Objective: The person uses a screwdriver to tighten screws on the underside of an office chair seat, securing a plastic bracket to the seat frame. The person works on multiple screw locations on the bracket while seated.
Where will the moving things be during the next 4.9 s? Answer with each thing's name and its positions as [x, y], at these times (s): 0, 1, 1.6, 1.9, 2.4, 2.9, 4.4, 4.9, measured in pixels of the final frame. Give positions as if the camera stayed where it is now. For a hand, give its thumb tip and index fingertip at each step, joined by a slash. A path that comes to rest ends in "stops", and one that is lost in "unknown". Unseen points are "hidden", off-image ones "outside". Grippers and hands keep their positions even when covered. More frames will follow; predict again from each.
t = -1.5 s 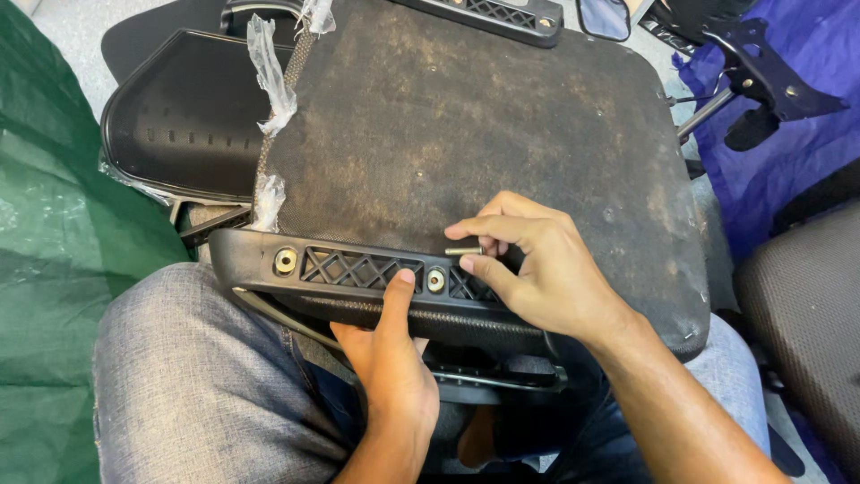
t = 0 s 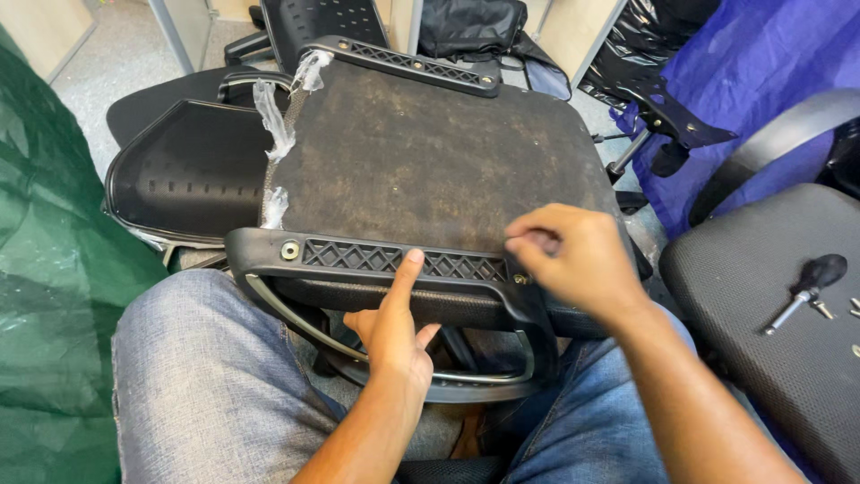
black-handled screwdriver: [806, 289] [833, 287] [839, 193] [797, 187] [638, 189] [540, 176] [467, 218] [472, 229]
left hand: [416, 254]/[366, 289] [421, 262]/[388, 289] [430, 299]/[421, 340] [445, 274]/[418, 264] [433, 269]/[410, 264] [427, 267]/[415, 245] [420, 268]/[412, 261] [418, 269]/[410, 261]
right hand: [519, 245]/[517, 233] [805, 291]/[847, 286] [832, 198]/[820, 173] [799, 193]/[753, 154] [611, 191]/[602, 126] [504, 163]/[557, 81] [452, 151]/[477, 71] [444, 146]/[475, 56]

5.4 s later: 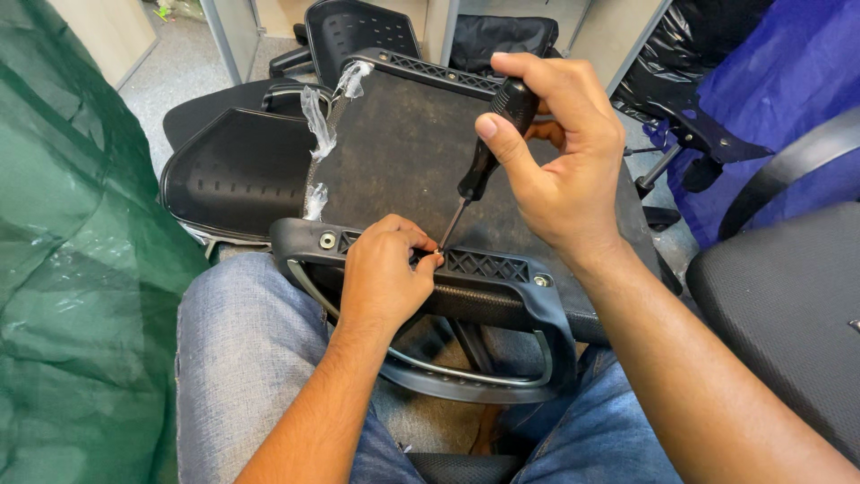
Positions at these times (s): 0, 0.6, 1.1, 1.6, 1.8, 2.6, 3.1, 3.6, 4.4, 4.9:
black-handled screwdriver: [485, 159] [479, 153] [479, 157] [478, 158] [477, 161] [479, 156] [473, 156] [467, 155] stops
left hand: [437, 258]/[430, 252] [437, 262]/[432, 255] [444, 290]/[431, 243] stops
right hand: [481, 116]/[496, 57] [480, 115]/[480, 49] [478, 131]/[487, 55] [478, 124]/[489, 64] [471, 125]/[482, 64] [507, 112]/[488, 53] [483, 120]/[485, 49] [472, 119]/[465, 42] [441, 135]/[450, 69] [452, 132]/[441, 80]

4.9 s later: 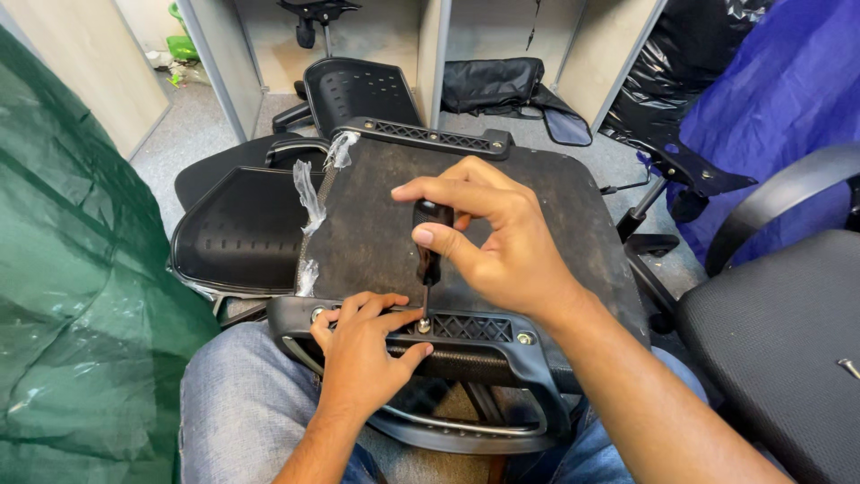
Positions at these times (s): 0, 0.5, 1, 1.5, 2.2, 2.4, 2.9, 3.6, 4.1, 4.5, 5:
black-handled screwdriver: [429, 255] [426, 240] [434, 235] [434, 235] [435, 242] [434, 244] [441, 235] [433, 240] [439, 234] [460, 242] [464, 236]
silver screw: [425, 324] [420, 313] [428, 303] stops
left hand: [430, 352]/[420, 312] [429, 349]/[421, 312] [432, 352]/[419, 312] [433, 323]/[418, 287] [438, 261]/[424, 231] [434, 269]/[428, 232] [447, 269]/[420, 238] [426, 274]/[427, 238] [437, 261]/[421, 233] [451, 275]/[459, 254] [466, 259]/[443, 231]
right hand: [417, 232]/[402, 190] [410, 222]/[402, 165] [407, 226]/[407, 174] [433, 219]/[423, 160] [431, 227]/[421, 177] [436, 230]/[418, 173] [423, 229]/[437, 173] [431, 243]/[430, 181] [424, 234]/[446, 181] [434, 239]/[443, 190] [443, 208]/[446, 160]

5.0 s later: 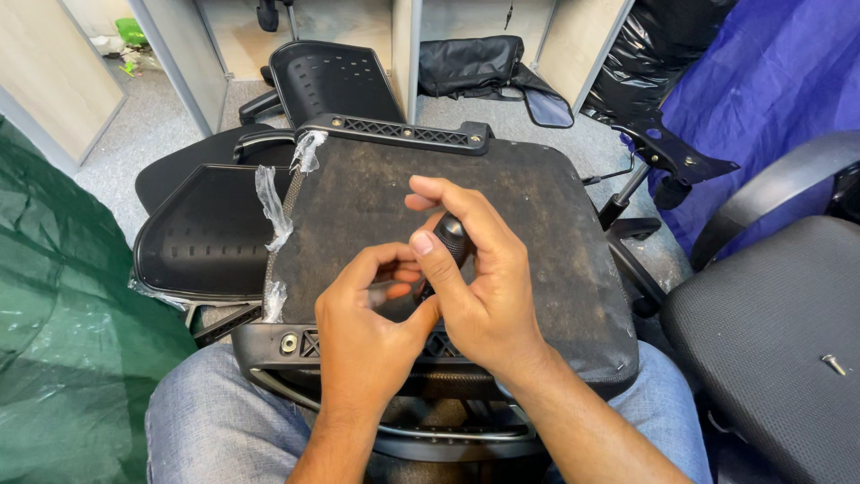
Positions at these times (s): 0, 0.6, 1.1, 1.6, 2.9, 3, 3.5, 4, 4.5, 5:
black-handled screwdriver: [441, 262] [408, 267] [405, 257] [399, 268] [401, 264] [404, 258] [402, 278] [407, 265] [417, 272] [422, 262]
left hand: [445, 283]/[419, 252] [406, 292]/[410, 245] [423, 275]/[398, 260] [412, 293]/[409, 256] [413, 281]/[390, 242] [411, 270]/[384, 246] [409, 304]/[410, 268] [429, 279]/[394, 258] [418, 300]/[426, 251] [426, 297]/[401, 263]
right hand: [415, 236]/[417, 181] [392, 256]/[378, 202] [375, 255]/[379, 200] [385, 264]/[370, 198] [376, 271]/[382, 202] [373, 268]/[391, 198] [389, 289]/[378, 225] [374, 273]/[393, 211] [395, 281]/[384, 213] [389, 256]/[410, 201]

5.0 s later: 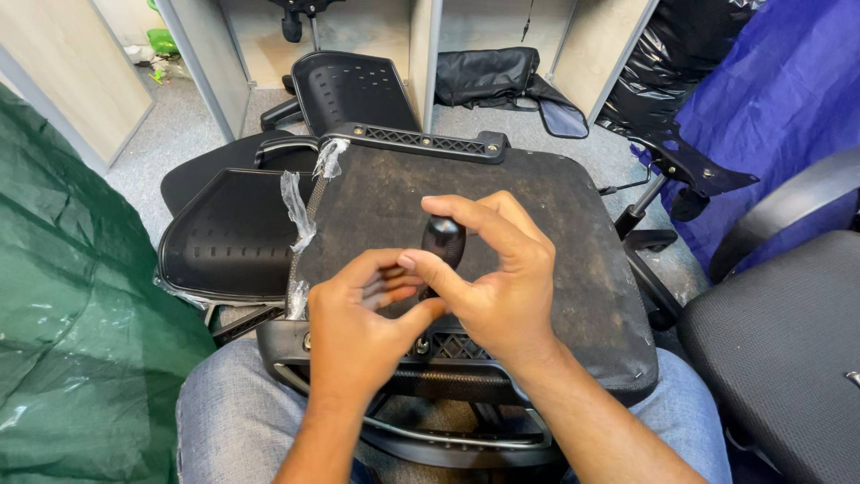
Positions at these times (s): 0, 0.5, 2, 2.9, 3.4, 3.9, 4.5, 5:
black-handled screwdriver: [438, 262] [420, 273] [426, 261] [414, 268] [421, 256] [430, 267] [439, 261] [447, 265]
left hand: [440, 297]/[417, 264] [421, 303]/[425, 270] [431, 306]/[418, 265] [414, 290]/[380, 222] [430, 270]/[404, 251] [426, 287]/[430, 231] [455, 282]/[425, 262] [437, 288]/[454, 256]
right hand: [407, 255]/[429, 203] [415, 271]/[407, 213] [408, 253]/[433, 212] [414, 264]/[407, 201] [395, 259]/[422, 201] [428, 261]/[404, 206] [421, 245]/[426, 199] [473, 243]/[449, 201]

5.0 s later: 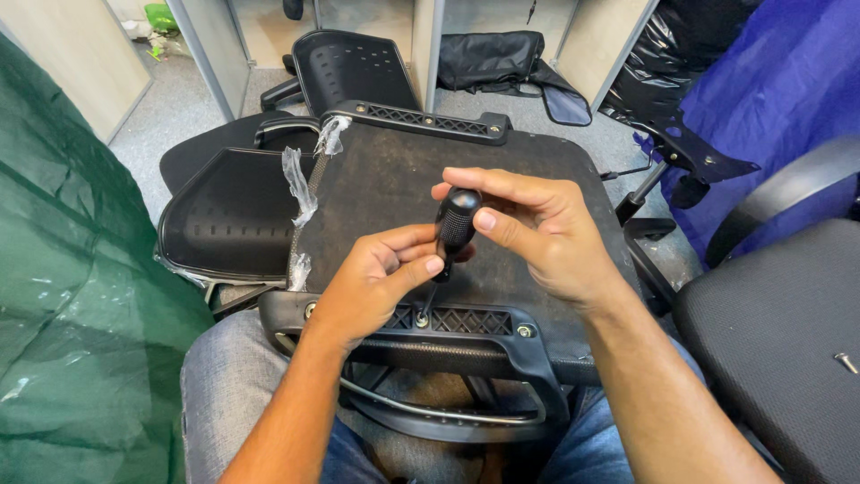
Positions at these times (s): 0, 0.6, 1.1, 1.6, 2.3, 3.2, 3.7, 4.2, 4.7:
left hand: [440, 266]/[457, 235] [461, 264]/[437, 205] [465, 280]/[437, 212] [440, 274]/[432, 198] [432, 271]/[431, 195] [436, 265]/[434, 209] [456, 269]/[429, 230] [448, 275]/[434, 253] [449, 276]/[435, 244]
right hand: [477, 219]/[454, 176] [449, 220]/[476, 184] [446, 214]/[455, 174] [454, 233]/[433, 175] [457, 230]/[440, 172] [439, 234]/[434, 189] [443, 226]/[422, 150] [426, 239]/[420, 181] [432, 234]/[425, 179]

